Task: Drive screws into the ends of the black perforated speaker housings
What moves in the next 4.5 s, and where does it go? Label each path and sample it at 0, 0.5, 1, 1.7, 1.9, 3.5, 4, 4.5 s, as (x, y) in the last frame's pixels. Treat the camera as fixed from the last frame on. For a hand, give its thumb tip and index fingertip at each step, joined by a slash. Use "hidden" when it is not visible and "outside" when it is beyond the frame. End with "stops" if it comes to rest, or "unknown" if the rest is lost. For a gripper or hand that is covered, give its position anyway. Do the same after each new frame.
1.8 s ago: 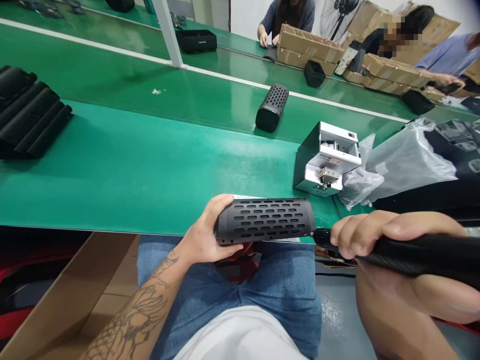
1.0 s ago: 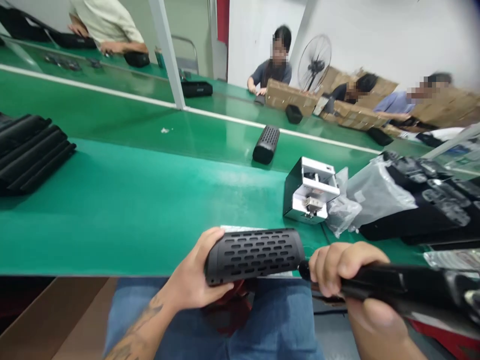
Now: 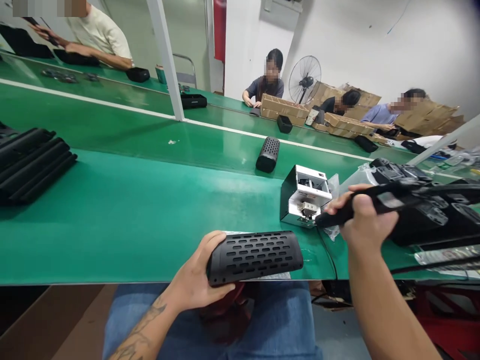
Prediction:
black electric screwdriver: (364, 204) (328, 275) (312, 275) (369, 213) hidden (258, 270) (253, 284) (313, 238)
black perforated speaker housing: (255, 257) (254, 255) (254, 256) (256, 257) (257, 256) hidden (225, 264) (262, 268)
left hand: (228, 280)/(225, 236) (233, 285)/(228, 236) (235, 287)/(229, 237) (227, 281)/(226, 237) (227, 283)/(227, 237) unknown
right hand: (357, 194)/(355, 192) (340, 308)/(303, 262) (302, 307)/(288, 270) (358, 209)/(343, 200) unknown

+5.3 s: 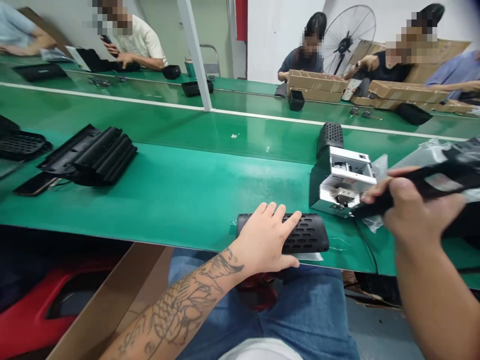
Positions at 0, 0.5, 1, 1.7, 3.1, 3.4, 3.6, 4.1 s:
black electric screwdriver: (413, 190) (413, 214) (413, 253) (424, 257) hidden (383, 281) (357, 271) (341, 264)
left hand: (299, 264)/(298, 214) (286, 258)/(292, 213) (286, 257)/(291, 213) (286, 257)/(290, 213) (282, 260)/(292, 215) (283, 258)/(293, 215) stops

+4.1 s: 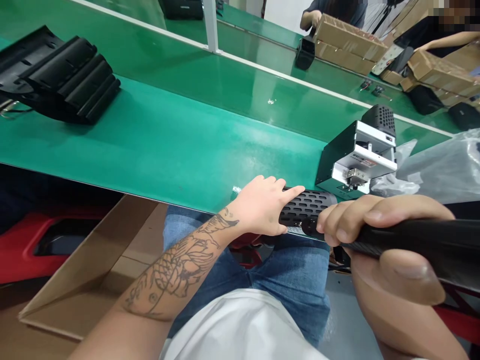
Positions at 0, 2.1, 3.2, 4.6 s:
black electric screwdriver: (405, 243) hidden (297, 222) (348, 180)
black perforated speaker housing: (296, 208) (271, 209) (259, 211) (257, 151)
left hand: (288, 229)/(303, 190) (268, 232)/(267, 186) (270, 231)/(268, 186) (236, 184)/(219, 147)

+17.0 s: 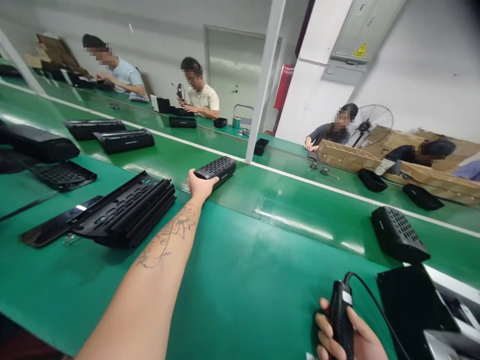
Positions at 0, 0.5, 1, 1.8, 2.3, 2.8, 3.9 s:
black electric screwdriver: (342, 322) outside outside hidden hidden hidden outside
left hand: (219, 180)/(196, 168) (300, 337)/(272, 268) outside/(315, 359) outside outside outside outside
right hand: (344, 307)/(322, 306) outside outside unknown

